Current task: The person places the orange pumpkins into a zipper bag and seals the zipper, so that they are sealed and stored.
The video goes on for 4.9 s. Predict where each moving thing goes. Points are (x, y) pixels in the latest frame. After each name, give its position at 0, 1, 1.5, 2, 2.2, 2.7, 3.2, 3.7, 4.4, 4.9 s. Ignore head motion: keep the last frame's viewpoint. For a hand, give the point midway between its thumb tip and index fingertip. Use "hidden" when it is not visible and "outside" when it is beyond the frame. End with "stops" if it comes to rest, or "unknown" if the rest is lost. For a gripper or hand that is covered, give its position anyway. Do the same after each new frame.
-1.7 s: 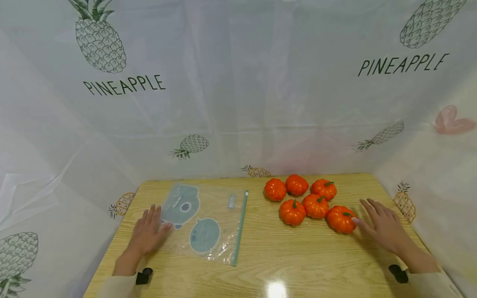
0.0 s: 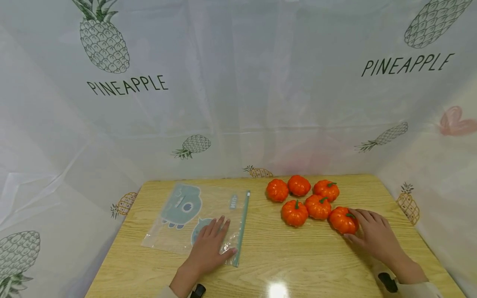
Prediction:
small orange pumpkin: (344, 220) (344, 220) (344, 220) (344, 220) (344, 220) (344, 220) (343, 221) (342, 216) (308, 219) (281, 223)
left hand: (233, 238) (244, 246) (240, 244) (233, 245) (232, 244) (232, 239) (231, 237) stops
right hand: (352, 228) (352, 228) (352, 228) (352, 228) (352, 228) (351, 228) (352, 228) (347, 223) (315, 226) (287, 231)

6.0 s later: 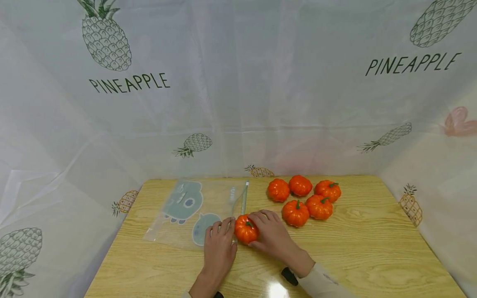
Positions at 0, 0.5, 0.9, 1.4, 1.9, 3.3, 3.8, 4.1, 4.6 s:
small orange pumpkin: (247, 228) (243, 228) (240, 229) (237, 227) (233, 226) (220, 223) stops
right hand: (250, 234) (244, 232) (240, 232) (243, 231) (242, 230) (255, 227) (278, 223) (293, 220) (301, 219)

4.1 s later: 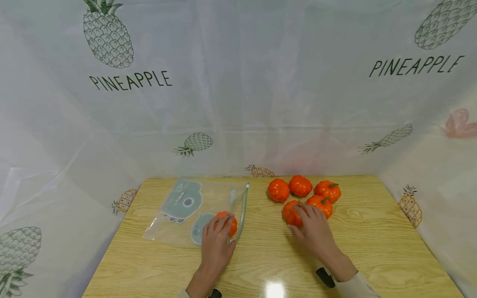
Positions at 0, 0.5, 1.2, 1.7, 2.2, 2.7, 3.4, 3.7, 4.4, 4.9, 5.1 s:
small orange pumpkin: (294, 214) (294, 214) (295, 214) (292, 215) (280, 220) (265, 224) (250, 225) (247, 225) (240, 226) stops
right hand: (294, 220) (302, 220) (300, 218) (297, 220) (283, 225) (267, 229) (252, 230) (248, 230) (239, 230) (242, 228) (245, 229)

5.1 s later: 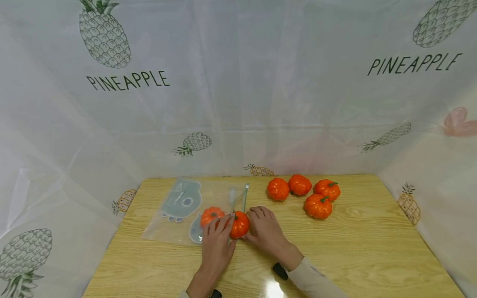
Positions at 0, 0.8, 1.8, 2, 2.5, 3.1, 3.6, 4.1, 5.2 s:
small orange pumpkin: (238, 225) (231, 227) (227, 225) (217, 228) stops
small orange pumpkin: (318, 206) (318, 206) (318, 206) (318, 206) (318, 206) (318, 206) (318, 206) (317, 207) (301, 211)
right hand: (245, 228) (238, 228) (237, 228) (246, 224) (280, 217) (308, 213) (316, 210) (318, 210) (300, 217)

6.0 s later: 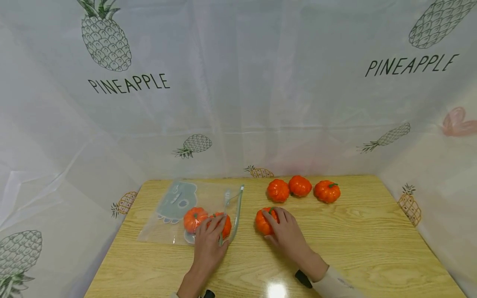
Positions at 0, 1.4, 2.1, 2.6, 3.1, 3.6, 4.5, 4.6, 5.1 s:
small orange pumpkin: (268, 221) (235, 228) (237, 227) (232, 228) (230, 228) (227, 228) (223, 227) stops
right hand: (266, 228) (231, 233) (239, 229) (234, 231) (235, 230) (236, 231) (234, 232) (234, 232) (245, 229)

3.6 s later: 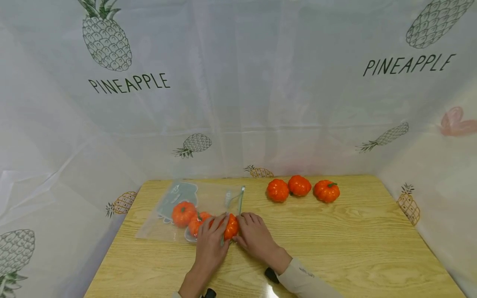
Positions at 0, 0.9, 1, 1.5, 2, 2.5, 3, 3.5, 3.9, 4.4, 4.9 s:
right hand: (235, 230) (233, 231) (233, 231) (245, 228) (283, 215) (316, 202) (328, 196) (327, 194) (326, 193) (328, 193) (328, 201)

